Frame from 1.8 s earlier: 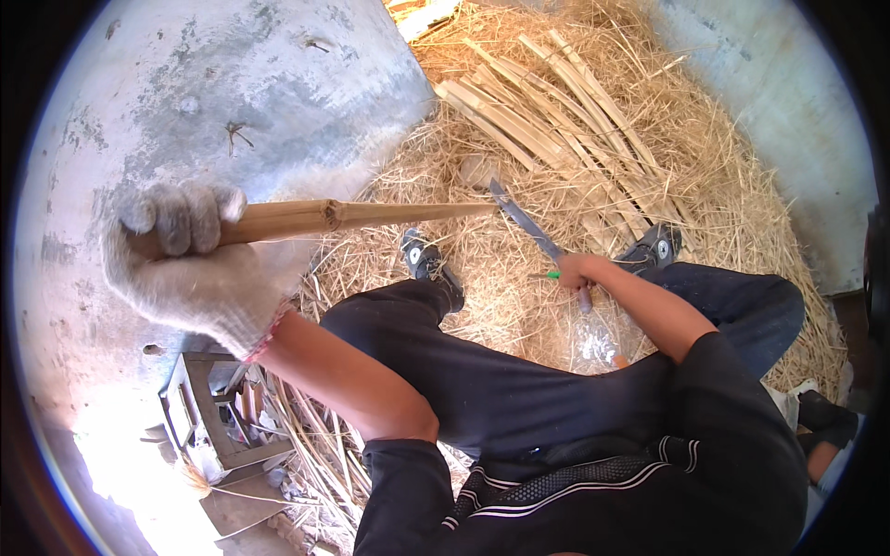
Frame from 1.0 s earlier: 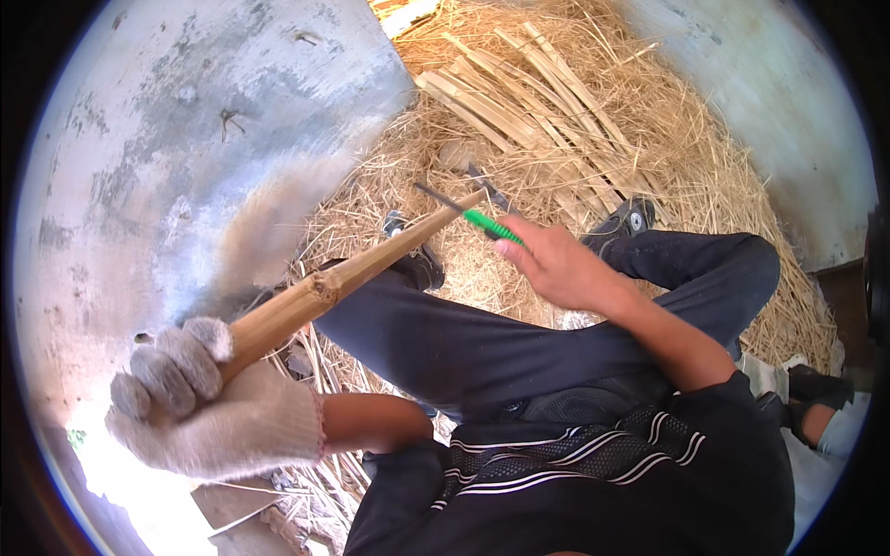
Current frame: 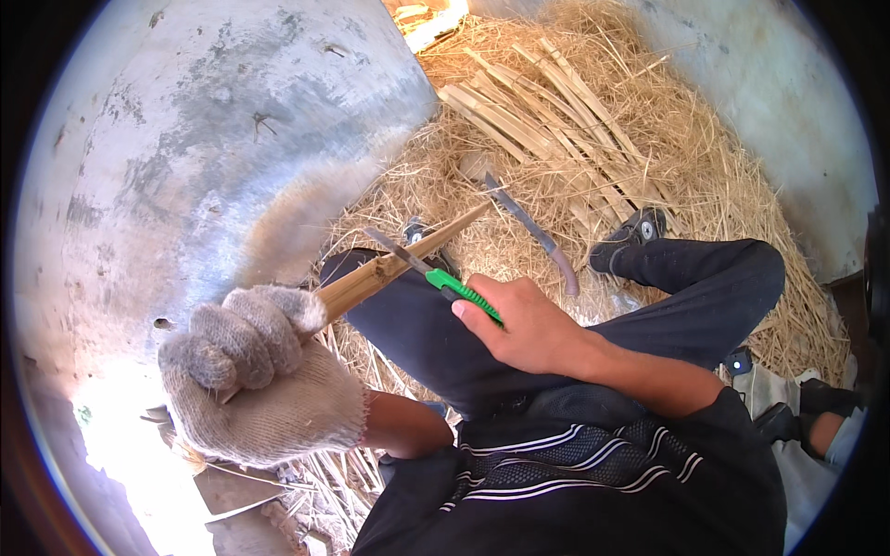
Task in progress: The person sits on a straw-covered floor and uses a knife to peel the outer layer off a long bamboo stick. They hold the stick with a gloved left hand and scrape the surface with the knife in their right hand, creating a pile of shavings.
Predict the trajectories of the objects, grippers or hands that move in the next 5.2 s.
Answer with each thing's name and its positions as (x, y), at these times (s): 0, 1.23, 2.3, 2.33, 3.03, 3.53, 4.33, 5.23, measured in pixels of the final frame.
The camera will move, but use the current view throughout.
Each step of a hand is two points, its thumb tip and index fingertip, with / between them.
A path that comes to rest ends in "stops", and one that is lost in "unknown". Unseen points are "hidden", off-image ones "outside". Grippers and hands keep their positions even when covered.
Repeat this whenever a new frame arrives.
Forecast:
long bamboo stick: (384, 270) (372, 268) (370, 246) (379, 242) (353, 248) (345, 260) (367, 234) (358, 231)
green utility knife: (444, 281) (434, 260) (459, 235) (483, 232) (463, 233) (419, 255) (452, 234) (453, 229)
left hand: (180, 352)/(230, 392) (182, 343)/(231, 379) (177, 301)/(219, 341) (178, 302)/(218, 342) (172, 298)/(203, 336) (166, 314)/(200, 345) (190, 282)/(220, 313) (188, 267)/(215, 300)
right hand: (461, 306)/(478, 309) (457, 274)/(468, 267) (463, 251)/(476, 248) (470, 250)/(482, 248) (477, 256)/(481, 253) (437, 258)/(448, 255) (458, 247)/(472, 249) (457, 238)/(468, 243)

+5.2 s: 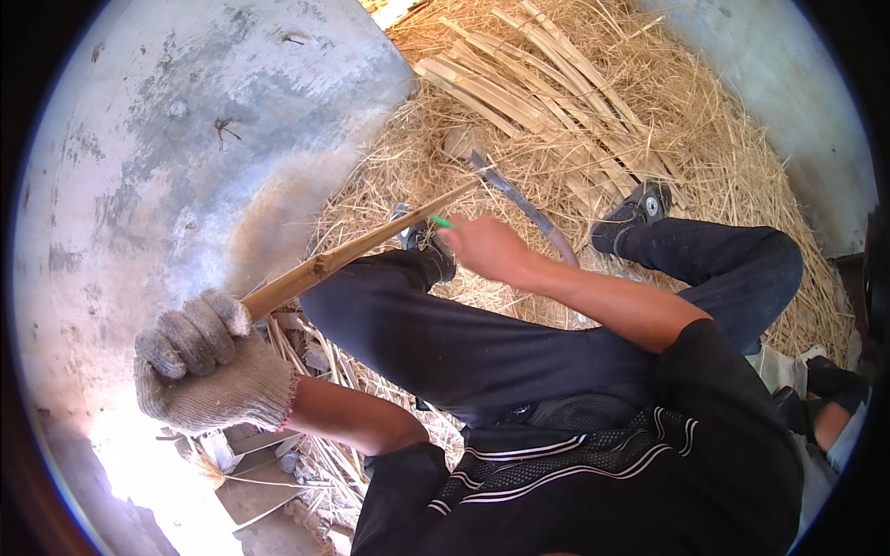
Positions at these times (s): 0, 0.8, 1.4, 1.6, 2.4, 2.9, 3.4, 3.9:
long bamboo stick: (320, 268) (289, 259) (291, 245) (288, 235) (281, 232) (279, 221) (290, 233) (326, 282)
green utility knife: (441, 222) (412, 214) (522, 206) (495, 191) (442, 202) (455, 196) (393, 220) (398, 264)
left hand: (145, 354)/(181, 381) (142, 315)/(162, 340) (132, 293)/(152, 321) (128, 286)/(148, 309) (127, 271)/(142, 290) (112, 265)/(140, 281) (107, 296)/(152, 315) (149, 383)/(216, 395)
right hand: (445, 233)/(460, 236) (420, 223)/(436, 223) (526, 219)/(527, 216) (499, 204)/(498, 198) (467, 219)/(470, 216) (460, 203)/(469, 204) (402, 234)/(418, 234) (414, 277)/(430, 269)

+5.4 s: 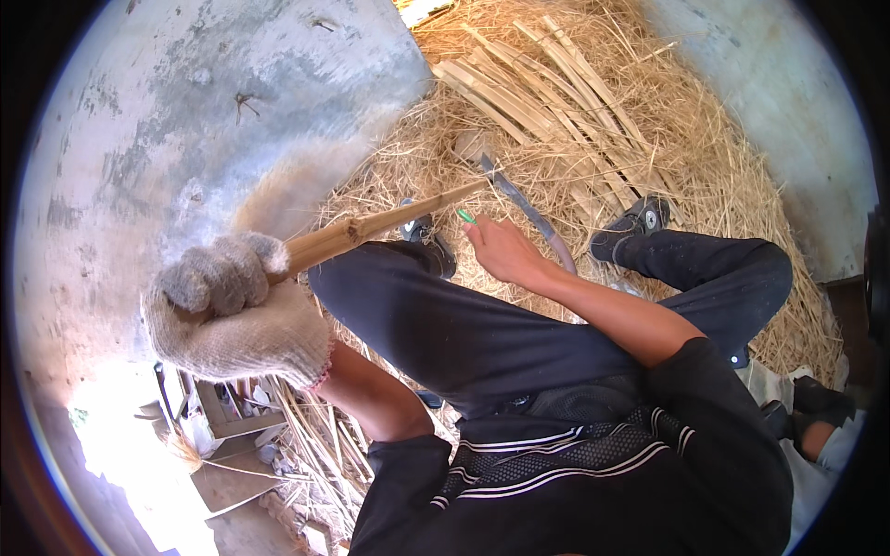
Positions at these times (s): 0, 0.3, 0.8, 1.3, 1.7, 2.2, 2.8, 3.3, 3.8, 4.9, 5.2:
long bamboo stick: (355, 231) (362, 220) (367, 223) (385, 228) (367, 228) (344, 224) (331, 238) (337, 231) (337, 231) (377, 163) (333, 184)
green utility knife: (464, 215) (499, 209) (421, 233) (447, 235) (421, 236) (421, 219) (454, 222) (479, 206) (451, 210) (467, 155) (505, 115)
left hand: (164, 285)/(201, 314) (161, 274)/(200, 305) (166, 288)/(207, 325) (179, 285)/(223, 328) (179, 280)/(214, 321) (161, 264)/(205, 294) (170, 271)/(214, 302) (162, 283)/(206, 300) (160, 290)/(203, 306) (82, 182)/(143, 230) unknown
right hand: (465, 227)/(477, 233) (492, 219)/(503, 221) (428, 251)/(440, 256) (451, 249)/(463, 249) (436, 245)/(452, 247) (422, 237)/(433, 230) (456, 236)/(467, 235) (473, 216)/(486, 221) (456, 222)/(466, 229) (479, 180)/(474, 184) (521, 143)/(511, 140)

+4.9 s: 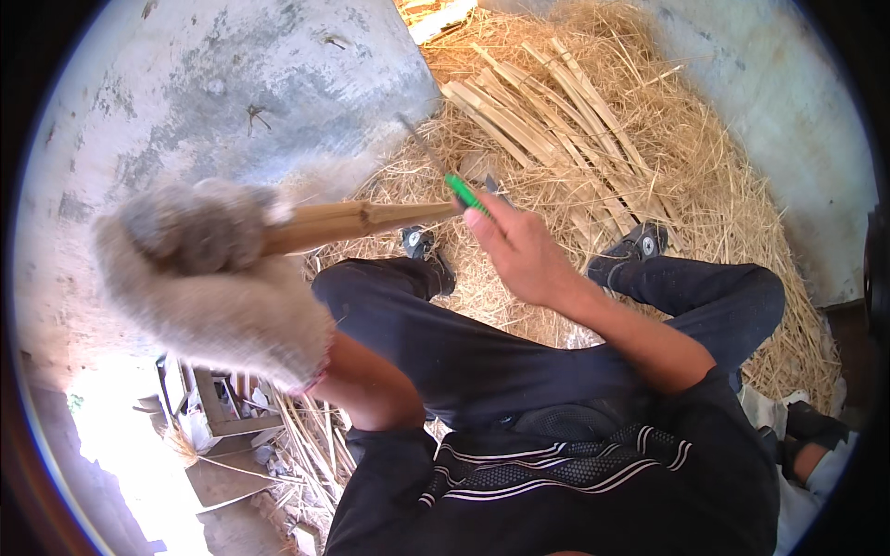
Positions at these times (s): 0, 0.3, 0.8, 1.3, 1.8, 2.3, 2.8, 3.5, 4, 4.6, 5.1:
long bamboo stick: (367, 218) (330, 235) (382, 248) (373, 305) (321, 312) (323, 287) (347, 280) (349, 289) (352, 285) (358, 286) (351, 293)
green utility knife: (460, 190) (496, 154) (470, 232) (434, 275) (422, 270) (415, 267) (399, 280) (415, 274) (420, 269) (422, 272) (407, 278)
right hand: (469, 216)/(467, 217) (509, 183)/(502, 176) (501, 262)/(500, 248) (472, 309)/(471, 290) (450, 308)/(458, 294) (444, 300)/(449, 285) (434, 300)/(434, 285) (435, 296)/(445, 286) (442, 294)/(452, 284) (443, 301)/(451, 289) (438, 307)/(446, 293)

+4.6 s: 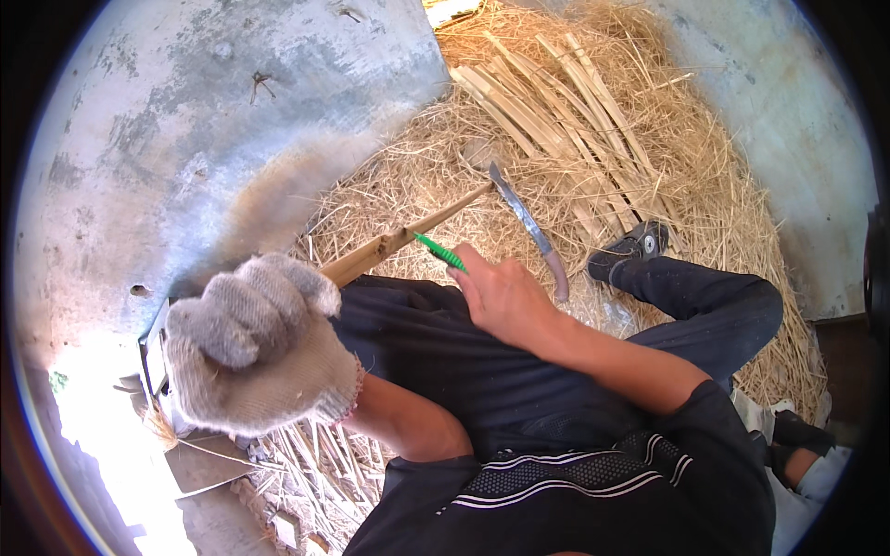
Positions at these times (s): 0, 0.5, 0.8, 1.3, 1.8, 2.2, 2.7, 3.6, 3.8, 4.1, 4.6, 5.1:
long bamboo stick: (385, 245) (376, 252) (377, 254) (379, 256) (370, 262) (358, 263) (337, 272) (344, 263) (354, 260) (369, 271) (376, 279) (359, 273)
green utility knife: (434, 247) (418, 252) (485, 237) (443, 251) (461, 240) (430, 246) (492, 234) (443, 247) (477, 221) (426, 269) (434, 265) (503, 239)
right hand: (455, 279)/(463, 268) (450, 286)/(458, 271) (491, 261)/(499, 253) (462, 278)/(472, 269) (480, 262)/(486, 256) (460, 263)/(467, 255) (492, 252)/(497, 243) (464, 263)/(468, 256) (477, 244)/(487, 241) (447, 297)/(461, 284) (460, 289)/(473, 279) (521, 266)/(526, 259)

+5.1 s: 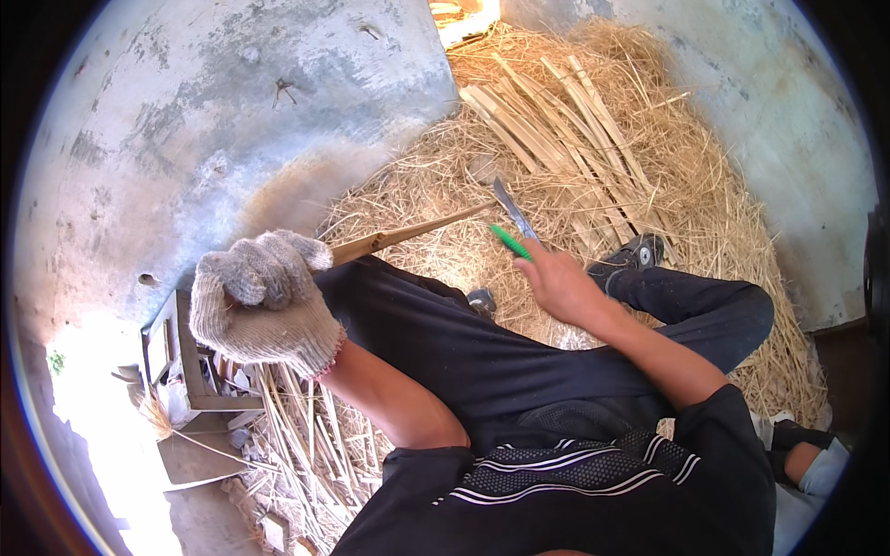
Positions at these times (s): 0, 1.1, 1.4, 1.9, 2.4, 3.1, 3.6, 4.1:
long bamboo stick: (378, 240) (413, 213) (407, 219) (404, 224) (392, 230) (402, 231) (420, 227) (418, 232)
green utility knife: (506, 239) (514, 237) (443, 251) (478, 231) (461, 236) (490, 224) (451, 271) (466, 244)
left hand: (207, 271)/(246, 298) (223, 250)/(262, 278) (205, 263)/(258, 279) (210, 268)/(259, 288) (213, 265)/(251, 294) (226, 289)/(271, 330) (254, 303)/(300, 338) (245, 292)/(282, 320)
right hand: (522, 264)/(527, 259) (516, 256)/(526, 253) (463, 274)/(475, 264) (477, 250)/(487, 249) (473, 249)/(486, 249) (500, 241)/(508, 246) (467, 285)/(478, 276) (469, 257)/(480, 251)

